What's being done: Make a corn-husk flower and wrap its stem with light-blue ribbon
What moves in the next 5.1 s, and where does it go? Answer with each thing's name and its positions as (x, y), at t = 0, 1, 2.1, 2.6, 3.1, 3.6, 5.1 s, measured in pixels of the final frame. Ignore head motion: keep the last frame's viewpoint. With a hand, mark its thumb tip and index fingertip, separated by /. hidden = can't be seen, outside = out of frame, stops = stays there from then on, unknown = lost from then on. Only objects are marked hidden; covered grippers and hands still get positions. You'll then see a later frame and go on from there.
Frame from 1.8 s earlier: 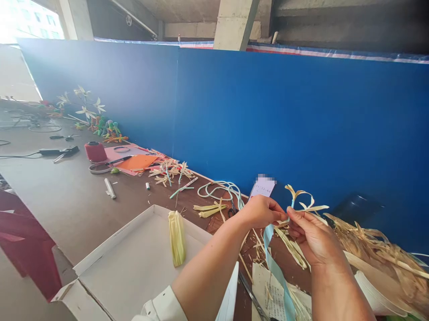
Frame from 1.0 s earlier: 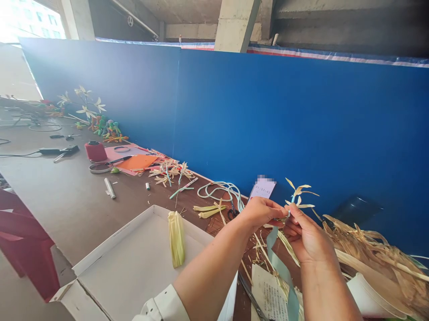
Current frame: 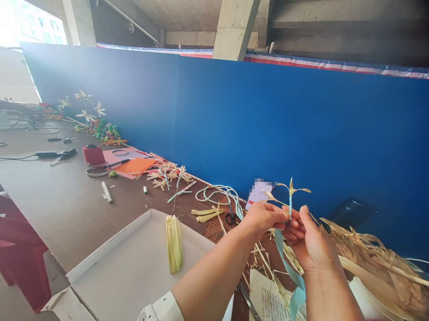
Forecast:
corn-husk flower with blue-wrapped stem: (290, 203) (290, 204) (304, 208) (295, 205) (296, 209) (292, 210) (299, 210)
light-blue ribbon: (287, 265) (280, 266) (265, 275) (264, 273) (265, 275) (279, 271) (272, 272)
left hand: (298, 215)/(287, 218) (293, 216)/(285, 217) (302, 223)/(290, 223) (293, 216)/(286, 218) (293, 220)/(287, 220) (290, 222)/(288, 222) (300, 223)/(289, 223)
right hand: (301, 207)/(286, 210) (296, 209)/(289, 208) (299, 217)/(298, 219) (298, 213)/(293, 210) (299, 212)/(302, 212) (297, 212)/(298, 213) (297, 217)/(297, 220)

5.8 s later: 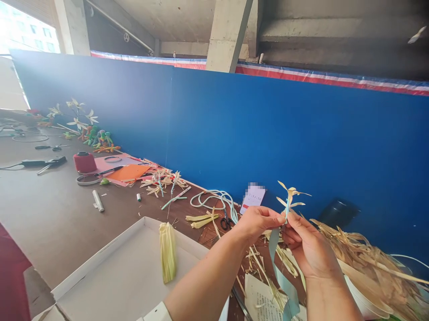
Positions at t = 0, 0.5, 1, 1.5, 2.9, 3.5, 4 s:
corn-husk flower with blue-wrapped stem: (288, 207) (295, 207) (297, 208) (289, 207) (294, 215) (296, 213) (293, 210)
light-blue ribbon: (279, 271) (275, 269) (272, 270) (270, 272) (265, 278) (265, 277) (275, 277)
left hand: (289, 219)/(281, 221) (292, 223)/(284, 223) (295, 224)/(285, 223) (289, 219)/(280, 220) (290, 229)/(283, 230) (293, 227)/(290, 228) (296, 225)/(285, 225)
right hand: (290, 214)/(285, 214) (289, 217)/(287, 218) (292, 218)/(290, 218) (294, 215)/(286, 213) (290, 224)/(290, 227) (295, 220)/(290, 223) (294, 216)/(291, 223)

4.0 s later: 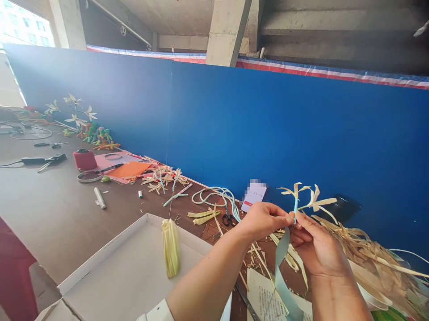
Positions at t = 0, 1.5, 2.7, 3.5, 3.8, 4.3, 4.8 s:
light-blue ribbon: (278, 272) (283, 271) (279, 263) (272, 264) (268, 260) (265, 263) (265, 267)
left hand: (300, 221)/(288, 221) (293, 222)/(285, 220) (295, 222)/(286, 222) (297, 223)/(289, 221) (297, 221)/(287, 220) (293, 220)/(283, 219) (290, 217)/(281, 217)
right hand: (297, 213)/(294, 219) (289, 215)/(289, 216) (293, 217)/(294, 223) (295, 215)/(291, 219) (293, 215)/(288, 216) (290, 213)/(287, 215) (292, 211)/(284, 209)

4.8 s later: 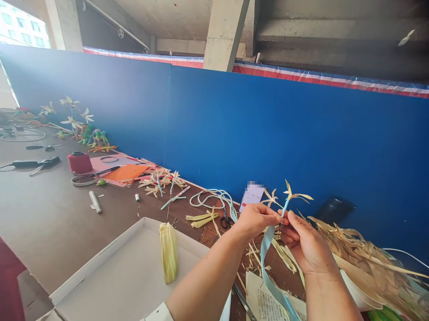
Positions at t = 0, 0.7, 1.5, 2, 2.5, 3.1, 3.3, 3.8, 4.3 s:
corn-husk flower with blue-wrapped stem: (285, 208) (296, 211) (292, 212) (294, 213) (291, 213) (290, 212) (290, 211) (290, 213) (293, 215)
light-blue ribbon: (263, 269) (257, 273) (258, 275) (260, 276) (252, 277) (269, 276) (268, 274) (266, 274) (262, 274)
left hand: (287, 219)/(279, 219) (292, 228)/(287, 226) (287, 230)/(282, 230) (288, 227)/(280, 228) (284, 228)/(280, 226) (291, 230)/(281, 227) (290, 226)/(281, 226) (289, 230)/(282, 228) (291, 230)/(282, 229)
right hand: (289, 212)/(281, 211) (291, 219)/(291, 222) (286, 221)/(288, 224) (289, 220)/(289, 222) (285, 219)/(287, 222) (284, 219)/(287, 222) (284, 218)/(286, 222) (284, 220)/(287, 225) (287, 223)/(291, 227)

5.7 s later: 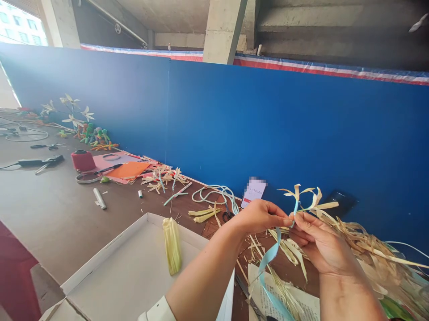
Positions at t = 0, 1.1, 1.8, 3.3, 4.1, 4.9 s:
light-blue ribbon: (263, 267) (266, 267) (264, 268) (261, 264) (257, 261) (257, 261)
left hand: (297, 226)/(287, 222) (294, 218)/(287, 217) (298, 220)/(290, 220) (297, 218)/(287, 219) (299, 221)/(289, 220) (294, 219)/(286, 217)
right hand: (295, 216)/(293, 219) (297, 208)/(292, 211) (296, 213)/(296, 217) (300, 207)/(291, 211) (291, 213)/(292, 212) (288, 211)/(288, 212)

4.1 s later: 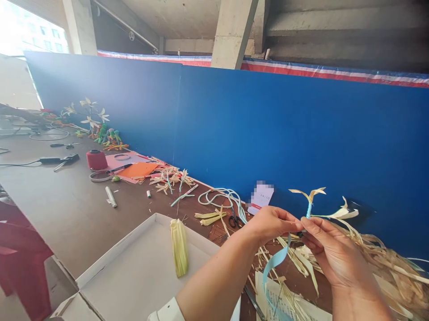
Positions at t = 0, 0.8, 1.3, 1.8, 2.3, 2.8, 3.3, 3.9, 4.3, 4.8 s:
corn-husk flower with blue-wrapped stem: (310, 210) (307, 207) (309, 209) (310, 211) (314, 212) (306, 213) (312, 214) (305, 209) (314, 211) (320, 214)
light-blue ribbon: (267, 270) (268, 269) (268, 270) (273, 272) (277, 275) (276, 276) (286, 276) (277, 273) stops
left hand: (313, 230)/(301, 228) (307, 228)/(298, 225) (307, 227)/(298, 225) (308, 230)/(298, 228) (310, 230)/(301, 230) (305, 234)/(296, 233) (310, 234)/(302, 231) (302, 225)/(295, 224) (307, 227)/(298, 226) (314, 233)/(304, 231)
right hand: (304, 222)/(304, 221) (300, 220)/(300, 221) (303, 220)/(302, 221) (304, 222)/(301, 224) (309, 223)/(302, 225) (303, 224)/(299, 229) (309, 224)/(304, 227) (310, 218)/(304, 218) (304, 222)/(304, 222) (313, 225)/(310, 227)

